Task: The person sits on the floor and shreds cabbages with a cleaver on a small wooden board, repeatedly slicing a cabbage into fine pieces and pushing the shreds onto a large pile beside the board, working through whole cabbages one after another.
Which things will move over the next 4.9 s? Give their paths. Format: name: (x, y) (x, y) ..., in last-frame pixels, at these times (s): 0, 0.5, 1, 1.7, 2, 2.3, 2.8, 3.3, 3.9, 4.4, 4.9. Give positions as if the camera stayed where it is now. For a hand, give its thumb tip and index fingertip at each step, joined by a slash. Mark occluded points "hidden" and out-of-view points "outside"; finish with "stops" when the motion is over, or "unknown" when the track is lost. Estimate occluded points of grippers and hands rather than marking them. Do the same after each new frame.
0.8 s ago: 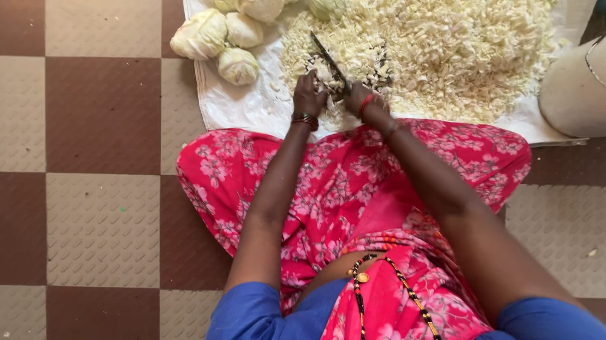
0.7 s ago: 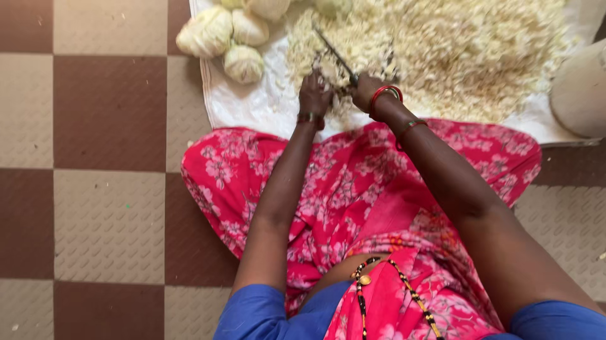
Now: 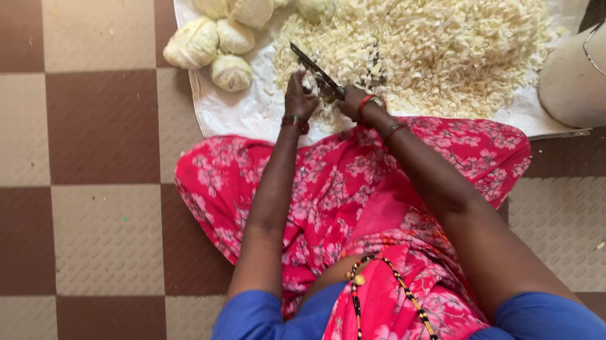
dark metal cleaver: (318, 72) (346, 52) (367, 41) (329, 72) (328, 83) (337, 53) (342, 69) (328, 75) (330, 54) (352, 59) (362, 62)
left hand: (318, 89)/(306, 62) (328, 88)/(321, 59) (316, 87)/(314, 62) (318, 90)/(312, 79) (317, 83)/(304, 70) (323, 82)/(312, 63) (327, 83)/(313, 61) (317, 73)/(307, 59) (270, 90)/(259, 67) (282, 93)/(283, 87) (323, 78)/(321, 50)
right hand: (336, 107)/(344, 100) (359, 100)/(367, 100) (364, 84)/(374, 92) (351, 109)/(363, 97) (343, 107)/(356, 95) (348, 95)/(350, 92) (356, 98)/(367, 90) (348, 113)/(363, 79) (340, 93)/(348, 90) (352, 100)/(358, 97) (353, 107)/(362, 106)

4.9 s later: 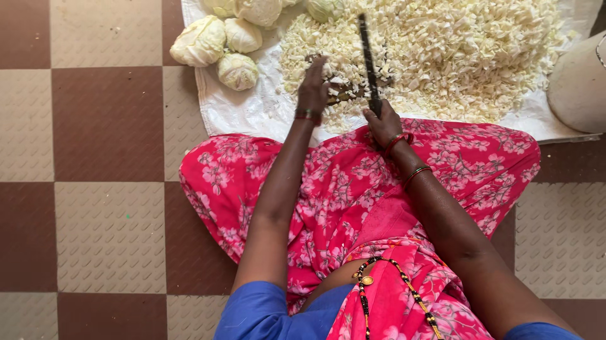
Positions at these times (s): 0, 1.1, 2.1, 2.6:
dark metal cleaver: (369, 63) (361, 63) (359, 51) (407, 48)
left hand: (330, 79)/(328, 51) (323, 78)/(318, 60) (321, 81)/(316, 62) (337, 90)/(296, 57)
right hand: (359, 109)/(368, 108) (367, 91)/(375, 86) (374, 96)/(377, 99) (390, 92)/(393, 79)

